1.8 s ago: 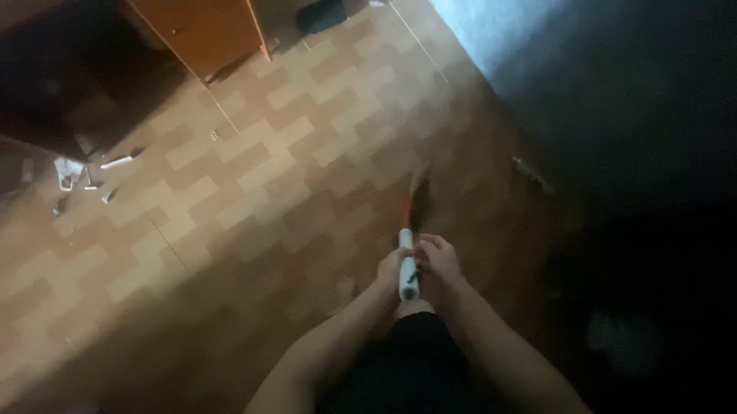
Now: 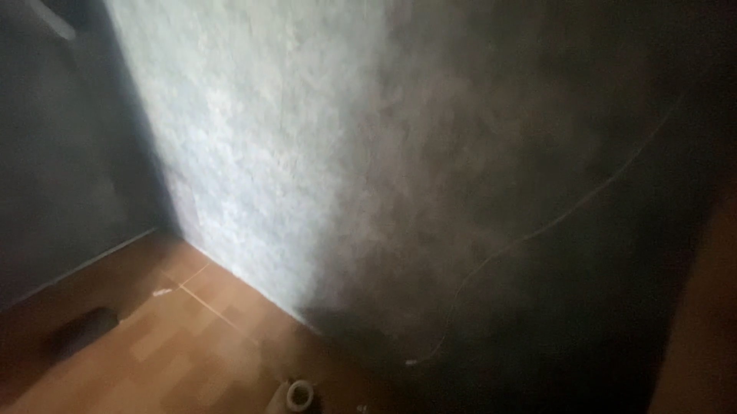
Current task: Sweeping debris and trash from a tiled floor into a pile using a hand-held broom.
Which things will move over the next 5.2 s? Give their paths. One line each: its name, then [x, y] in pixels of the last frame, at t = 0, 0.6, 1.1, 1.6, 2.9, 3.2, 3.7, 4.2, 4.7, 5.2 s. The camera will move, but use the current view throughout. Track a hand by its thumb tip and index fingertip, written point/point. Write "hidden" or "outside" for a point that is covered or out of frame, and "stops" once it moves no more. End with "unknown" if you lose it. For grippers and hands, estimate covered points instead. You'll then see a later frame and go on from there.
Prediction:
straw broom with red and white handle: hidden [330, 340] [364, 346] [269, 403] outside outside outside [127, 388] [82, 348] [142, 212]

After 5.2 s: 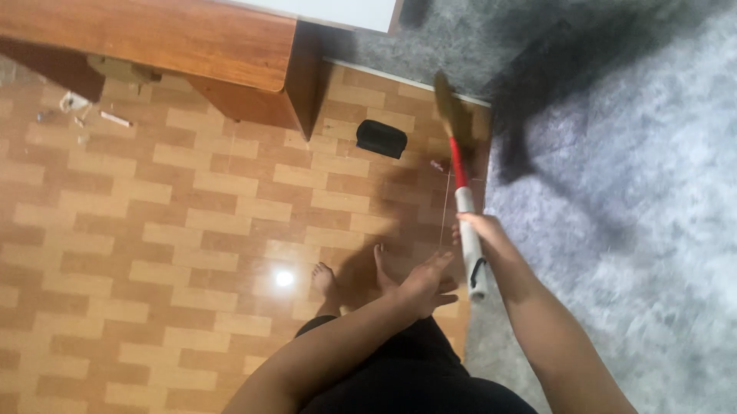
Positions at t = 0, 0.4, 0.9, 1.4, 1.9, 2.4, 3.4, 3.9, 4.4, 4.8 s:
straw broom with red and white handle: [461, 178] [475, 194] [413, 219] [417, 114] [401, 159] [360, 117] [294, 238] [262, 261] [193, 253] [211, 280]
left hand: [446, 255]/[446, 252] [443, 233]/[443, 229] [436, 222]/[437, 217] [416, 226]/[421, 221] [394, 240]/[395, 234] [324, 277]/[324, 266] [309, 278]/[312, 273] [356, 314]/[363, 297] [259, 288]/[265, 288] [284, 297]/[294, 298]
right hand: [458, 217]/[455, 224] [491, 254]/[495, 262] [507, 268]/[513, 278] [457, 177]/[462, 176] [484, 201]/[479, 188] [392, 156]/[399, 157] [339, 281]/[346, 284] [353, 309]/[356, 321] [259, 268]/[269, 274] [280, 318]/[284, 302]

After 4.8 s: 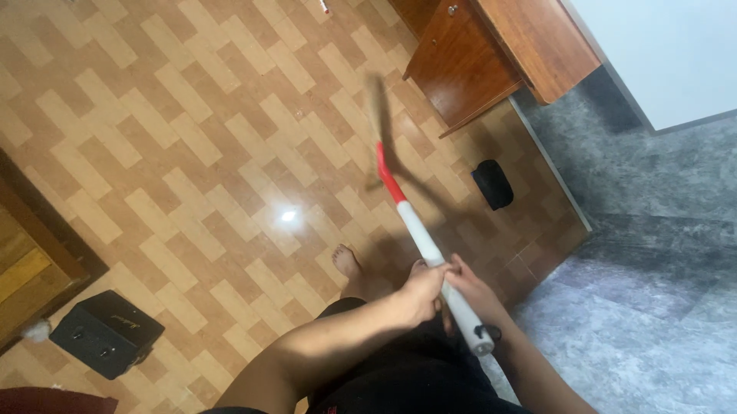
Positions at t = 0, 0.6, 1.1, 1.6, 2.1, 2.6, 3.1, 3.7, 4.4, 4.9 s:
straw broom with red and white handle: [398, 197] [303, 149] [339, 218] [265, 105] [272, 148] [236, 101] [174, 135] [190, 177] [85, 260] [88, 133]
left hand: [444, 257]/[448, 263] [312, 190]/[313, 194] [310, 262]/[314, 263] [282, 154]/[283, 157] [272, 229]/[268, 223] [264, 157]/[261, 159] [230, 184]/[242, 183] [237, 164]/[235, 164] [181, 243]/[183, 247] [168, 175]/[165, 175]
right hand: [447, 273]/[445, 261] [386, 263]/[402, 235] [389, 254]/[394, 230] [380, 198]/[376, 183] [347, 139]/[339, 142] [304, 135]/[299, 141] [216, 181]/[234, 191] [218, 171]/[233, 183] [171, 228]/[180, 237] [196, 144]/[206, 155]

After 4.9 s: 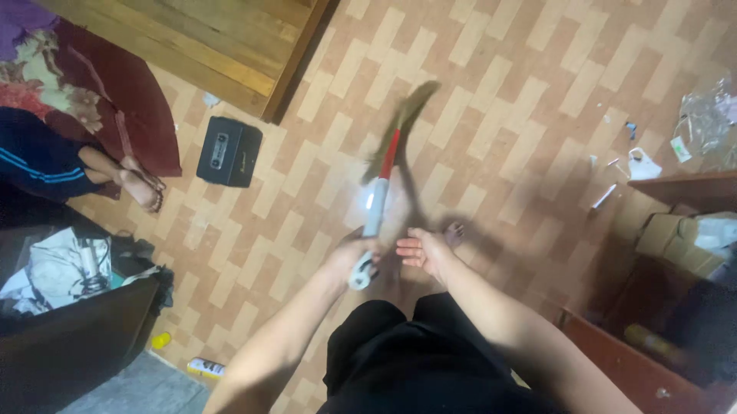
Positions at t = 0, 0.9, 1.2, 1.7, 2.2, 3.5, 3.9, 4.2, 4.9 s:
straw broom with red and white handle: [386, 169] [492, 87] [490, 79] [500, 158] [583, 41] outside outside outside outside
left hand: [378, 247]/[377, 240] [496, 161]/[485, 149] [467, 177]/[458, 157] [510, 193]/[508, 194] [538, 119]/[533, 120] outside outside/[511, 4] outside outside/[634, 3]
right hand: [414, 228]/[407, 233] [522, 191]/[509, 195] [502, 176]/[490, 180] [529, 188]/[520, 190] [545, 148]/[531, 148] [523, 69]/[509, 72] [537, 79]/[537, 85] [559, 76]/[565, 79] [635, 80]/[621, 81]

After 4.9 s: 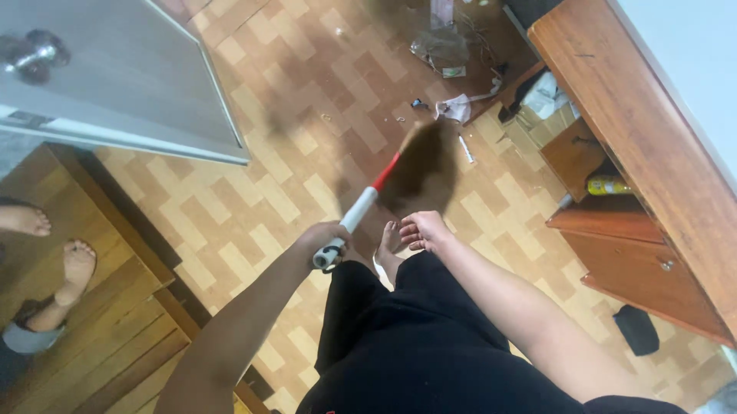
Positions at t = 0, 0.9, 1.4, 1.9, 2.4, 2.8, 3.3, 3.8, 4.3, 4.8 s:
straw broom with red and white handle: [378, 184] [378, 127] [488, 184] [496, 159] [434, 148] [411, 134] [331, 54] [335, 111] [343, 125] [362, 165]
white marker pen with red tip: [465, 148] [465, 148] [465, 148] [465, 148] [449, 137] [416, 113] [480, 196] stops
left hand: [349, 239]/[351, 235] [337, 180]/[342, 185] [431, 203]/[429, 210] [481, 185]/[481, 191] [406, 179]/[417, 194] [351, 153]/[351, 162] [287, 118]/[288, 132] [271, 158]/[287, 160] [268, 178]/[281, 173] [286, 180]/[292, 184]
right hand: [406, 219]/[401, 225] [390, 183]/[387, 188] [459, 205]/[444, 204] [508, 255]/[495, 256] [441, 201]/[437, 203] [423, 200]/[423, 204] [407, 206]/[420, 204] [397, 204]/[408, 201] [396, 213]/[397, 214] [402, 220]/[397, 219]

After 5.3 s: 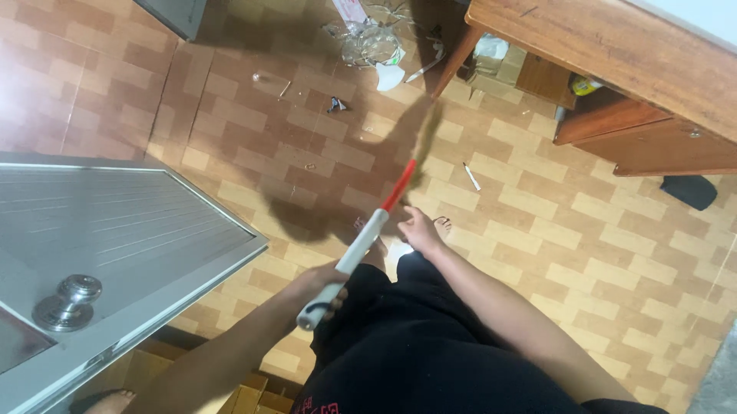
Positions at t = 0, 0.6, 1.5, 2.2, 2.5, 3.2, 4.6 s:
straw broom with red and white handle: [389, 202] [341, 171] [305, 187] [373, 85] [360, 65] [361, 39] [350, 24]
white face mask: [389, 77] [389, 77] [389, 77] [389, 77] [332, 38] [304, 9] [304, 9]
crumpled clear plastic wrapper: [371, 46] [371, 46] [371, 46] [371, 46] outside outside outside
pink plastic packet: [350, 10] [350, 10] [350, 10] [350, 10] [350, 10] [350, 10] outside
left hand: [347, 272]/[355, 259] [322, 226]/[325, 230] [311, 256]/[316, 252] [358, 133]/[365, 142] [373, 151]/[374, 140] [354, 91]/[363, 102] [337, 80]/[348, 87]
right hand: [403, 224]/[407, 207] [408, 221]/[413, 207] [378, 206]/[379, 197] [422, 117]/[418, 115] [422, 107]/[419, 106] [432, 91]/[431, 90] [434, 84]/[433, 84]

